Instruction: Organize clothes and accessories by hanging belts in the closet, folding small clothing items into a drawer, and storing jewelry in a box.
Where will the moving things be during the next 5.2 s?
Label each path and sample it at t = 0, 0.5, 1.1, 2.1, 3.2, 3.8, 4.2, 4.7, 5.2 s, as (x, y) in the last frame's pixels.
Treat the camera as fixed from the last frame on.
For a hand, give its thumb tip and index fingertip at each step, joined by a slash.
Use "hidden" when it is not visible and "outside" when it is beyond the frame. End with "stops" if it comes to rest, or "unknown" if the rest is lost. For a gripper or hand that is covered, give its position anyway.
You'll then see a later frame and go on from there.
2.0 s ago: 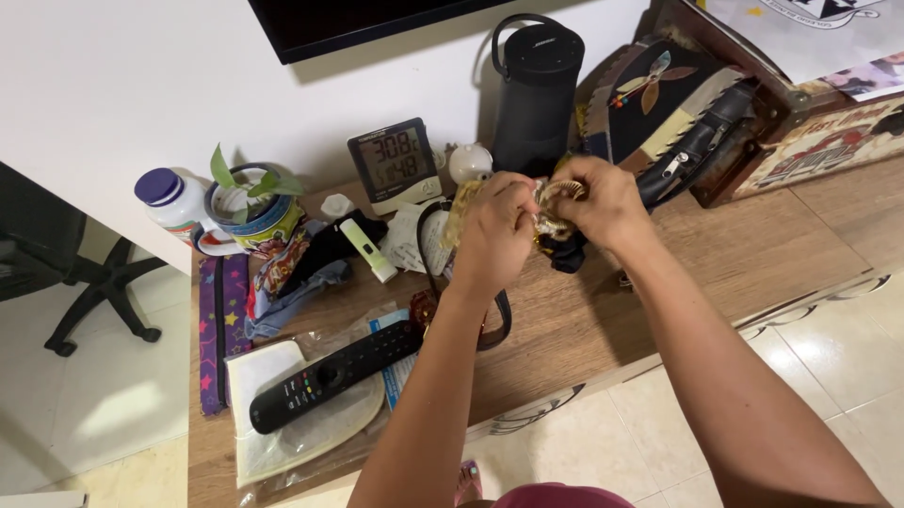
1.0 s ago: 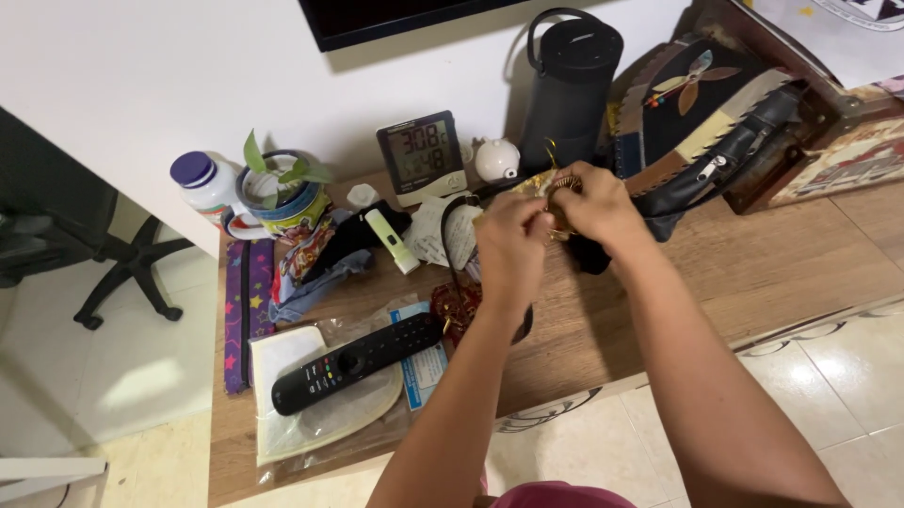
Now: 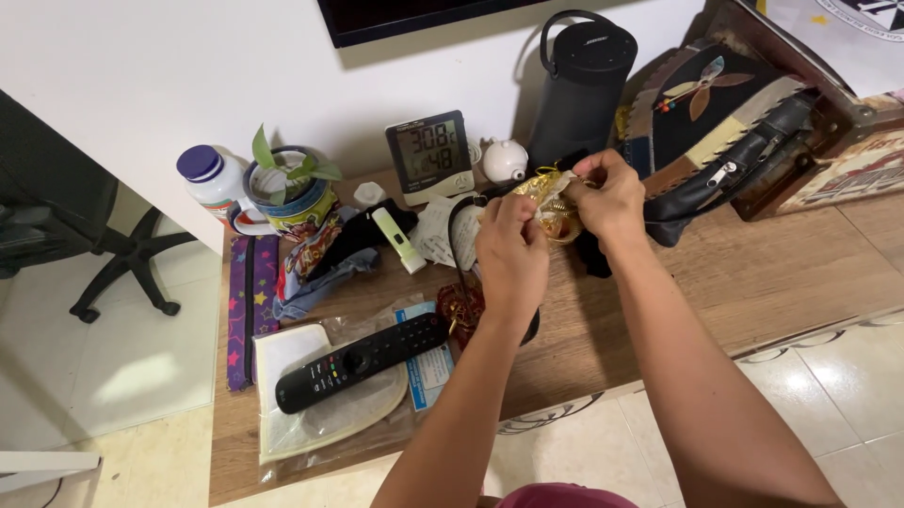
gold drawstring pouch: (547, 195) (518, 199) (513, 214) (523, 223) (527, 220) (539, 212) (542, 231) (554, 226) (555, 232)
wide ribbed gold bangle: (559, 226) (554, 202) (543, 199) (543, 202) hidden (568, 181) (567, 200) (576, 200) (584, 200)
left hand: (529, 225)/(535, 209) (527, 224)/(519, 229) (504, 223)/(502, 223) (522, 207)/(517, 206) (526, 212)/(526, 218) (523, 187)/(527, 195) (533, 187)/(538, 193) (531, 180)/(532, 189) (533, 193)/(539, 184)
right hand: (569, 186)/(578, 175) (567, 175)/(559, 188) (545, 213)/(545, 203) (554, 222)/(557, 191) (570, 224)/(560, 197) (578, 199)/(575, 183) (576, 217)/(573, 179) (606, 199)/(562, 189) (591, 206)/(561, 198)

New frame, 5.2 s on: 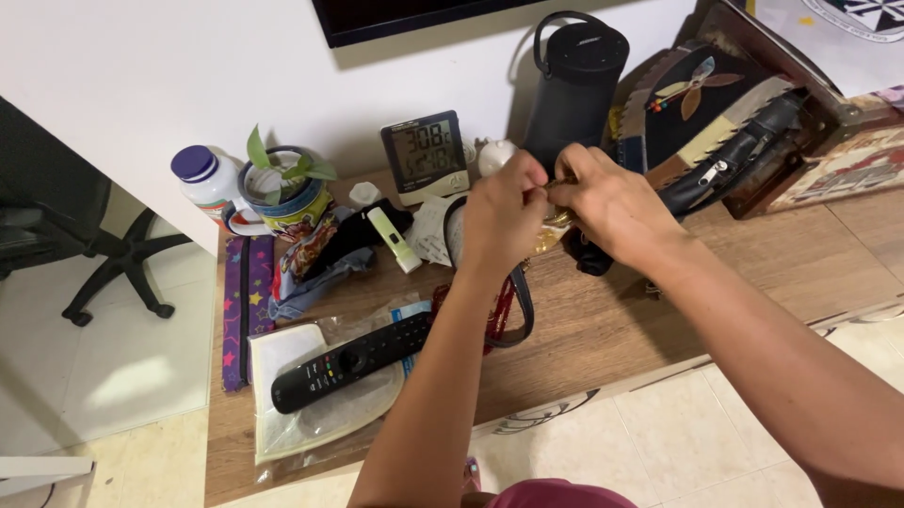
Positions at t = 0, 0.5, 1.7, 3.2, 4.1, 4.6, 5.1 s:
gold drawstring pouch: (551, 230) (551, 224) (545, 195) (539, 209) (542, 207) (558, 229) (538, 230)
wide ribbed gold bangle: (580, 198) (589, 199) (561, 293) stops
thin gold necklace: hidden hidden hidden (536, 172) (557, 155) (586, 96) (590, 153)
left hand: (529, 191)/(534, 182) (539, 191)/(548, 187) (549, 212)/(537, 203) (526, 173)/(528, 184) (524, 177)/(526, 183) (579, 146)/(582, 136) (596, 121)/(597, 128)
right hand: (586, 204)/(556, 196) (615, 191)/(588, 187) (572, 202)/(569, 195) (548, 128)/(537, 132) (557, 138)/(546, 136) (619, 28)/(598, 17) (609, 190)/(607, 142)

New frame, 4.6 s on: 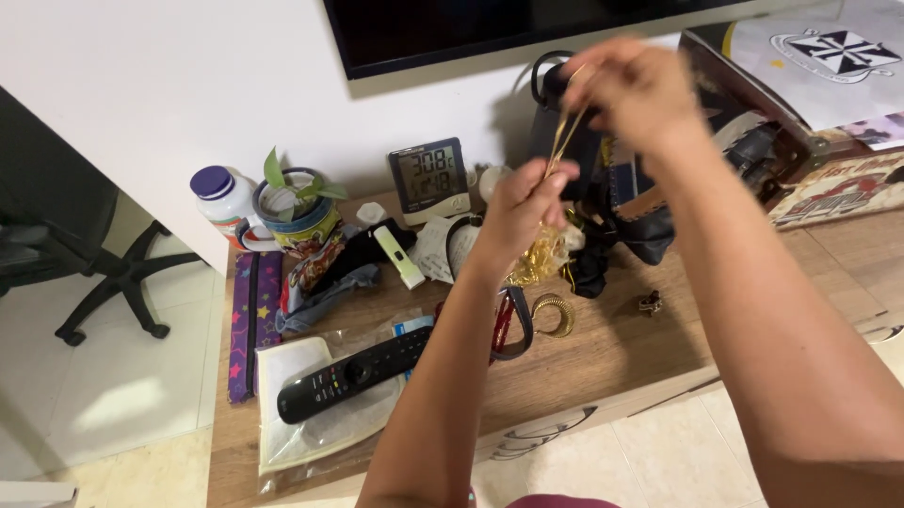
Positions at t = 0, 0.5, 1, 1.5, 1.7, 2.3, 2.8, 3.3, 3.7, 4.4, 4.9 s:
gold drawstring pouch: (542, 254) (524, 255) (544, 242) (547, 251) (542, 252) (554, 255) (544, 249) (541, 246) (539, 244) (544, 250) (614, 259)
wide ribbed gold bangle: (551, 316) (551, 316) (551, 316) (551, 316) (551, 316) (551, 316) (551, 316) (554, 301) (583, 219) hidden hidden
thin gold necklace: (565, 134) (570, 184) (579, 174) (571, 173) (564, 177) (563, 210) hidden hidden hidden hidden hidden
left hand: (560, 179)/(563, 170) (573, 157)/(575, 163) (572, 265)/(531, 236) (522, 219)/(536, 217) (539, 220)/(542, 207) (531, 209)/(541, 201) (520, 220)/(534, 201) (525, 222)/(531, 199) (529, 230)/(528, 199) (549, 229)/(542, 187) (623, 222)/(621, 190)
right hand: (591, 77)/(572, 68) (588, 218)/(586, 175) (589, 170)/(582, 175) (585, 168)/(575, 181) (578, 172)/(569, 185) (580, 221)/(557, 207) (577, 197)/(580, 184) (559, 323)/(551, 282) (622, 214)/(606, 200) (569, 223)/(567, 209) (633, 170)/(621, 169)

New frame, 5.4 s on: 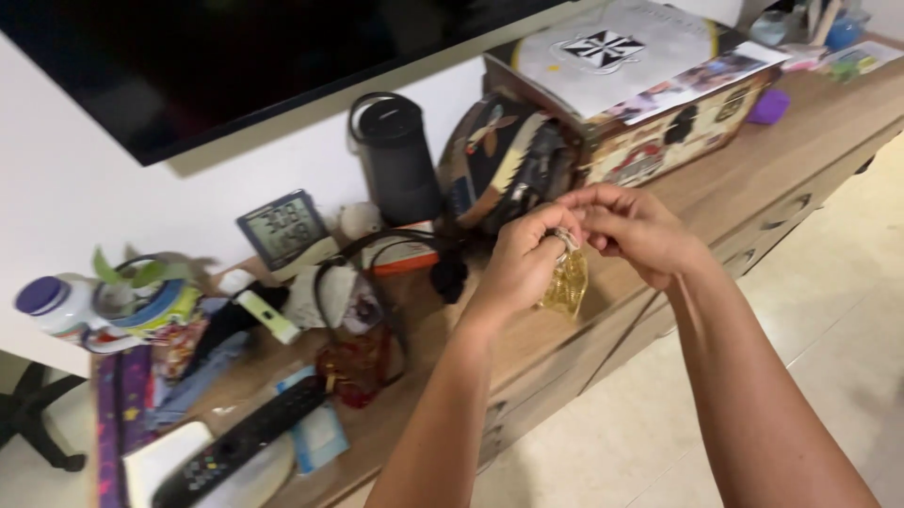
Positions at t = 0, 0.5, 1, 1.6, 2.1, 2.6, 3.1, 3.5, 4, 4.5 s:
gold drawstring pouch: (566, 277) (700, 260) (734, 167) (687, 170) (689, 165) (696, 74) (609, 121) hidden hidden hidden
vintage printed storage box: (636, 113) (636, 113) (636, 113) (630, 119) (633, 115) (657, 88) (674, 76) (674, 78) (680, 82) (692, 75)
gray paper folder with crest: (629, 59) (629, 59) (629, 59) (629, 59) (585, 63) (593, 12) (580, 32) (559, 54) (551, 77) (551, 77)
left hand: (564, 234)/(576, 236) (704, 220)/(715, 225) (726, 142)/(726, 140) (650, 148)/(706, 87) (667, 138)/(694, 102) (686, 40)/(702, 17) (694, 51)/(706, 31) (670, 89)/(690, 65) (666, 124)/(677, 104) (590, 202)/(577, 182)
right hand: (578, 216)/(564, 208) (776, 173)/(782, 164) (713, 179)/(712, 149) (703, 163)/(698, 167) (705, 155)/(692, 156) (714, 80)/(697, 85) (610, 125)/(607, 122) (664, 124)/(642, 101) (713, 106)/(697, 103) (622, 168)/(604, 176)

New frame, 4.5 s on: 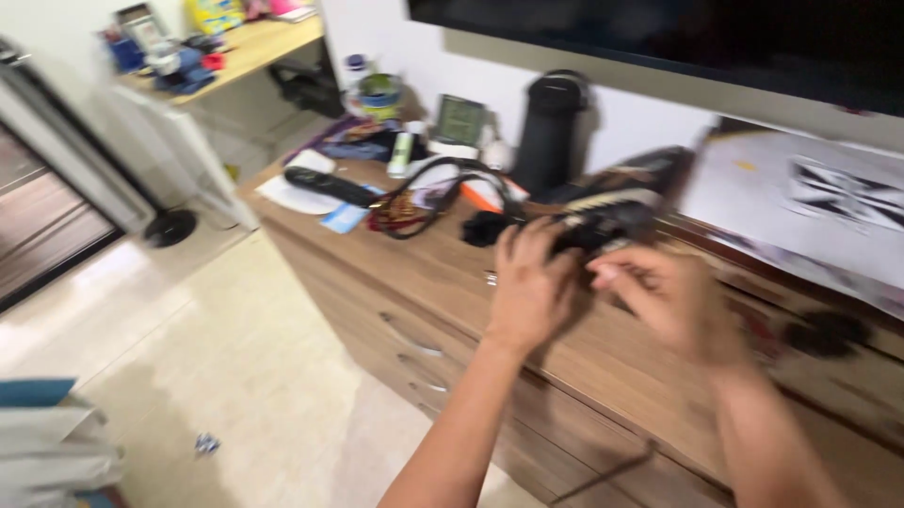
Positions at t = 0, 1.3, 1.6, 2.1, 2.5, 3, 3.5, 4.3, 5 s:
red and gold bead necklace: (398, 214) (420, 227) (415, 233) (386, 235) stops
black leather strap: (445, 181) (418, 153) (365, 129) (310, 99) stops
pale green flashlight: (401, 154) (401, 154) (401, 154) (397, 168) (383, 186) stops
blue patterned underwear: (353, 143) (353, 143) (353, 143) (353, 143) (362, 141) (357, 112) (237, 163) (62, 185) (71, 131)
black sock: (381, 144) (381, 144) (381, 144) (381, 144) (380, 138) (388, 110) (294, 132) (83, 191) (91, 129)
left hand: (573, 280)/(577, 255) (408, 237)/(402, 217) (411, 239)/(397, 204) (371, 180)/(372, 144) (362, 161)/(352, 115) (350, 129)/(350, 105) (229, 148)/(234, 148) (73, 183)/(86, 185) (86, 134)/(87, 129)
right hand: (608, 274)/(594, 268) (463, 231)/(470, 222) (420, 203)/(428, 194) (399, 210)/(399, 193) (399, 169)/(401, 162) (409, 133)/(405, 118) (316, 108)/(318, 94) (82, 189)/(90, 177) (87, 131)/(97, 120)

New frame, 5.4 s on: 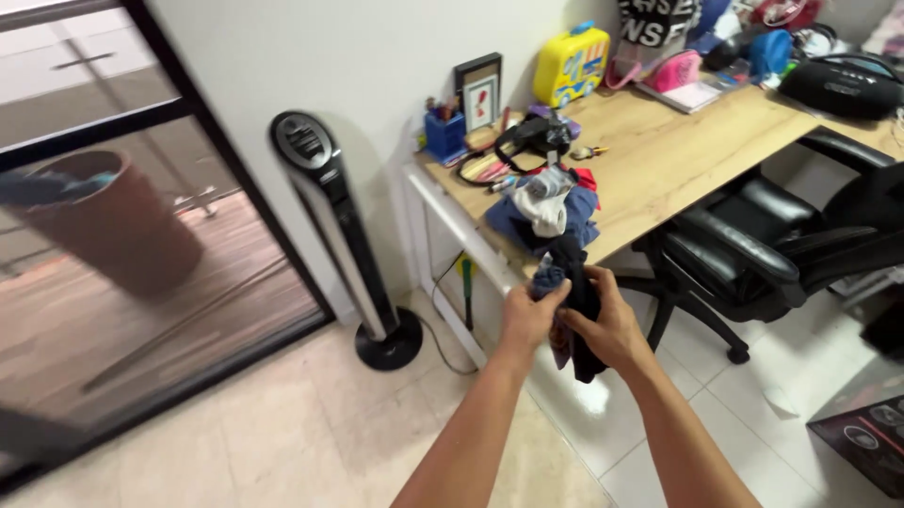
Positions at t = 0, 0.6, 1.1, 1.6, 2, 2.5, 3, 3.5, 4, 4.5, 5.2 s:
blue patterned underwear: (547, 285) (591, 156) (599, 172) (594, 142) (594, 142) hidden hidden hidden hidden hidden hidden
black sock: (579, 303) (605, 157) (582, 178) (596, 184) hidden hidden hidden hidden hidden hidden hidden
left hand: (567, 283)/(564, 294) (595, 202)/(586, 169) (613, 219)/(603, 181) (650, 216)/(657, 170) (692, 268)/(726, 237) outside unknown
right hand: (562, 316)/(584, 272) (604, 177)/(611, 156) (597, 214)/(591, 211) (651, 206)/(651, 202) (714, 280)/(718, 274) outside unknown

